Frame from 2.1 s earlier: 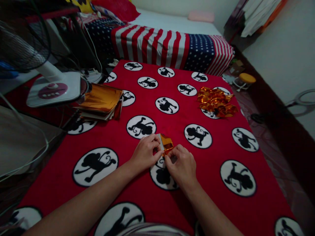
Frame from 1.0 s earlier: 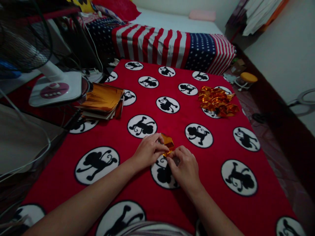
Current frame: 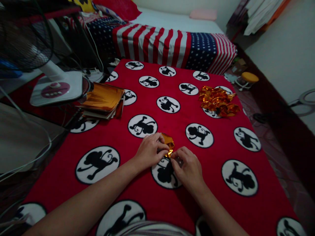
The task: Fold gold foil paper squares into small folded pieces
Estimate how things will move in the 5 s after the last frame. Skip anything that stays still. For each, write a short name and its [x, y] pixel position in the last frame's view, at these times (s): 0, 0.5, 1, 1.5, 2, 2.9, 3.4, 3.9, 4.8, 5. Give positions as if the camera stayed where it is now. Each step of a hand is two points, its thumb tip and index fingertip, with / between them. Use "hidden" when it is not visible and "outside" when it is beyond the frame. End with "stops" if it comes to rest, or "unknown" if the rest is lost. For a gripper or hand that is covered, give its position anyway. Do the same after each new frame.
gold foil paper piece: [168, 144] [169, 143] [168, 144] [168, 145] [171, 118] [168, 118] [167, 123] stops
left hand: [167, 150]/[171, 151] [168, 152]/[170, 150] [168, 151]/[170, 150] [167, 152]/[171, 151] [173, 120]/[173, 120] [158, 112]/[163, 104] [157, 122]/[165, 123] [159, 125]/[164, 125] [161, 128]/[166, 125] [161, 128]/[166, 125]
right hand: [174, 159]/[173, 159] [173, 160]/[166, 156] [176, 162]/[168, 162] [172, 145]/[173, 147] [180, 110]/[178, 111] [176, 123]/[176, 118] [178, 123]/[174, 125] [175, 128]/[172, 124] stops

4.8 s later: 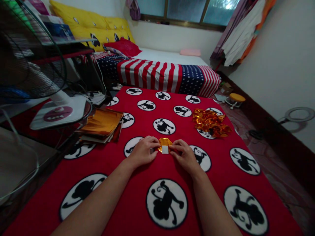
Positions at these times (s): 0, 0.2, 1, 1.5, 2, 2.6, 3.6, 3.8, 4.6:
left hand: [157, 151]/[162, 148] [157, 151]/[162, 148] [158, 149]/[162, 148] [159, 147]/[161, 146] [158, 149]/[160, 149] [156, 146]/[159, 145] [158, 142]/[158, 143] [158, 142]/[157, 143] [156, 143]/[155, 144]
right hand: [171, 152]/[167, 148] [172, 151]/[167, 148] [172, 148]/[169, 146] [172, 146]/[169, 146] [172, 150]/[168, 150] [172, 147]/[171, 148] [171, 143]/[172, 147] stops

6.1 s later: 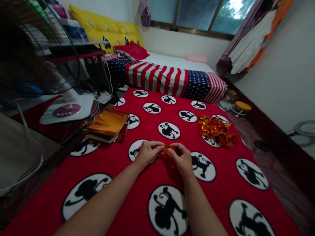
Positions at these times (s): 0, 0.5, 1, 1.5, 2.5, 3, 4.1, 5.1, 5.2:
left hand: [165, 147]/[166, 146] [165, 148]/[167, 147] [165, 148]/[167, 148] [166, 150]/[166, 152] [161, 142]/[159, 144] stops

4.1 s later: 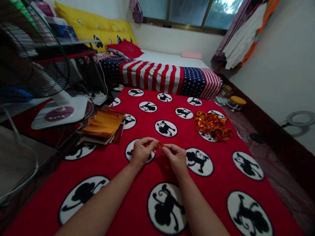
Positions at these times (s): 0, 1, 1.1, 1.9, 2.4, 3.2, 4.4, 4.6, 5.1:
left hand: [158, 141]/[157, 143] [157, 141]/[157, 143] [157, 141]/[157, 143] [157, 140]/[157, 142] [154, 139]/[154, 140] [159, 143]/[158, 145] [163, 147]/[161, 144] [163, 147]/[161, 144] [161, 144]/[161, 146]
right hand: [163, 148]/[162, 147] [165, 148]/[163, 148] [165, 148]/[163, 148] [164, 147]/[161, 149] [163, 149]/[162, 146] [164, 147]/[163, 155] [166, 147]/[165, 146] stops

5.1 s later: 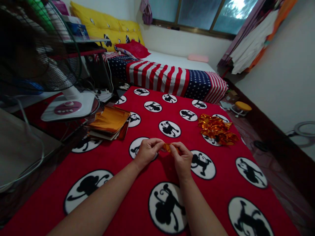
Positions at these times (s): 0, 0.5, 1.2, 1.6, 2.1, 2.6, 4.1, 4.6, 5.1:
left hand: [165, 143]/[165, 145] [166, 147]/[166, 149] [167, 149]/[163, 152] [163, 144]/[163, 151] [162, 143]/[161, 151] [165, 146]/[165, 147] [162, 143]/[160, 143] [161, 139]/[161, 136] [161, 141]/[159, 139]

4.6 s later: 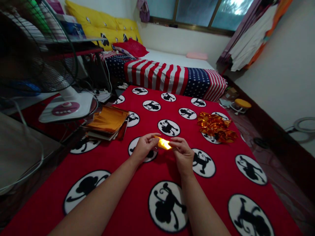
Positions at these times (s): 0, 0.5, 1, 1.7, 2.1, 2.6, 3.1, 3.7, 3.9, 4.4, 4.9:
left hand: [159, 138]/[160, 135] [160, 140]/[158, 139] [157, 137]/[159, 137] [161, 142]/[160, 137] [162, 143]/[162, 141] [164, 145]/[159, 134] [161, 140]/[159, 131] [166, 144]/[163, 147] [163, 140]/[161, 147] [164, 141]/[164, 145] [154, 132]/[161, 138]
right hand: [173, 146]/[170, 144] [173, 144]/[172, 144] [174, 145]/[174, 143] [173, 144]/[172, 141] [169, 146]/[170, 142] [167, 146]/[171, 141] [172, 144]/[172, 141] [166, 146]/[167, 147] [170, 144]/[168, 147] [168, 143]/[166, 147] [174, 141]/[169, 144]

